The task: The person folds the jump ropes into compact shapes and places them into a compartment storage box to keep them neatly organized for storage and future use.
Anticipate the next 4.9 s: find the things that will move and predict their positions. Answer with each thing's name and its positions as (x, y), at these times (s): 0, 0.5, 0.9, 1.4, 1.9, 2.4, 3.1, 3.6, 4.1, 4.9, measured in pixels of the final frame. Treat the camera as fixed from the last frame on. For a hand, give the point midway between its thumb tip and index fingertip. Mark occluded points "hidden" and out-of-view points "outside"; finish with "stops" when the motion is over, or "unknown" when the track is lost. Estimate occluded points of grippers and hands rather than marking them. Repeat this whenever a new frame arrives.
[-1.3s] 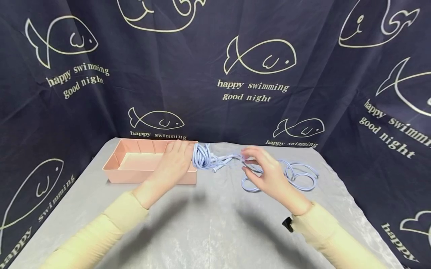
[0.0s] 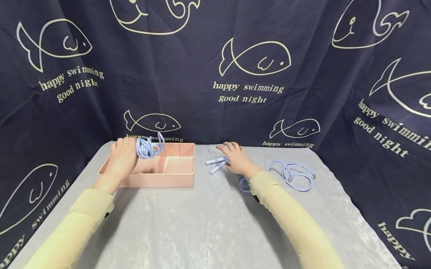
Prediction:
light blue jump rope: (145, 148) (141, 155) (143, 160) (143, 160) (143, 161) (136, 165) stops
light blue jump rope: (277, 173) (277, 173) (271, 172) (270, 173) (277, 171) (282, 176) (276, 198) hidden (267, 201) (254, 201)
left hand: (138, 147) (131, 155) (134, 157) unknown
right hand: (226, 156) (225, 162) (225, 165) (228, 166) (233, 160) (235, 154) (231, 160) (230, 167) (233, 171) (230, 172)

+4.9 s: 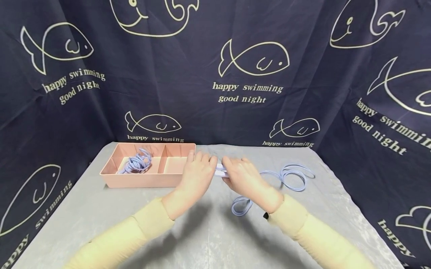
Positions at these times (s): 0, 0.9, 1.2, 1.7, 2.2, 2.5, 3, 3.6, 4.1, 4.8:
light blue jump rope: (246, 187) (243, 182) (240, 183) (235, 174) (232, 163) (231, 158) (233, 173) (239, 172) (240, 166) (238, 172)
left hand: (213, 164) (207, 156) (205, 152) (191, 141) (147, 133) (150, 138) (179, 139) (201, 136) (199, 139) (214, 151)
right hand: (230, 171) (238, 173) (240, 181) (261, 178) (305, 174) (306, 174) (283, 161) (238, 177) (246, 179) (249, 166)

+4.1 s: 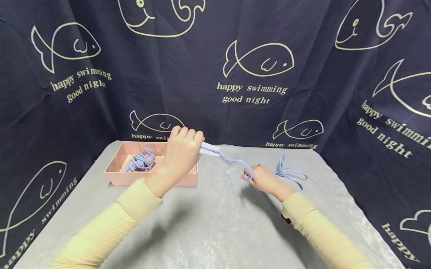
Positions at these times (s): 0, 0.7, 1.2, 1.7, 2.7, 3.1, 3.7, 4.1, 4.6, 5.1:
light blue jump rope: (244, 166) (241, 172) (242, 171) (229, 155) (230, 158) (229, 159) (231, 162) (239, 170) (245, 180) (242, 179)
left hand: (203, 138) (218, 151) (223, 160) (217, 146) (223, 148) (218, 148) (223, 149) (229, 160) (237, 173) (234, 175)
right hand: (249, 179) (252, 166) (256, 151) (245, 160) (240, 178) (238, 181) (229, 197) (236, 173) (253, 144) (258, 129)

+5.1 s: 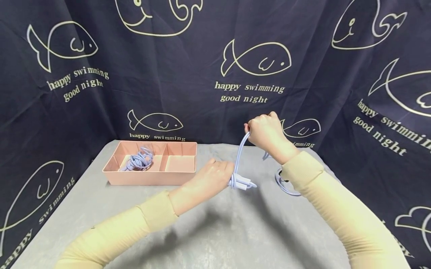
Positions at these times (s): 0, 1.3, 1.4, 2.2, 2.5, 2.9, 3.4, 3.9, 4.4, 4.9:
light blue jump rope: (240, 178) (227, 154) (228, 155) (238, 176) (239, 181) (233, 174) (224, 160) (224, 148) (224, 146) (232, 157)
left hand: (232, 174) (217, 142) (219, 143) (229, 163) (230, 168) (224, 163) (215, 151) (213, 139) (213, 137) (223, 151)
right hand: (256, 128) (230, 177) (229, 178) (243, 149) (247, 134) (247, 131) (243, 147) (235, 164) (231, 176) (236, 171)

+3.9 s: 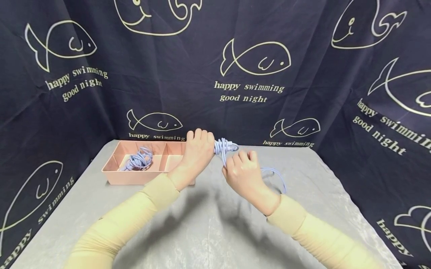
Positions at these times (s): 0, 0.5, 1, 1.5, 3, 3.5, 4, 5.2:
light blue jump rope: (224, 148) (223, 145) (232, 157) (239, 184) (219, 147) (220, 140) (224, 142) (237, 187)
left hand: (212, 139) (212, 137) (222, 150) (232, 174) (208, 140) (211, 135) (218, 139) (230, 177)
right hand: (235, 164) (231, 176) (236, 170) (238, 147) (239, 151) (232, 169) (228, 177) (244, 128)

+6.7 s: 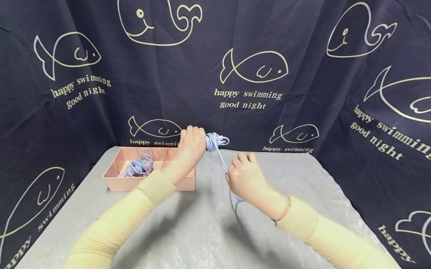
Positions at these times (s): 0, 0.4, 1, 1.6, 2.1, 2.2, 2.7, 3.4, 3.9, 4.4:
light blue jump rope: (214, 143) (220, 146) (239, 173) (240, 196) (228, 190) (226, 185) (223, 167) (215, 141) (228, 149) (242, 172)
left hand: (204, 135) (210, 138) (234, 165) (234, 187) (221, 181) (219, 177) (212, 159) (208, 143) (223, 150) (237, 167)
right hand: (237, 172) (231, 181) (234, 173) (246, 151) (246, 146) (246, 146) (250, 150) (231, 180) (228, 180) (234, 158)

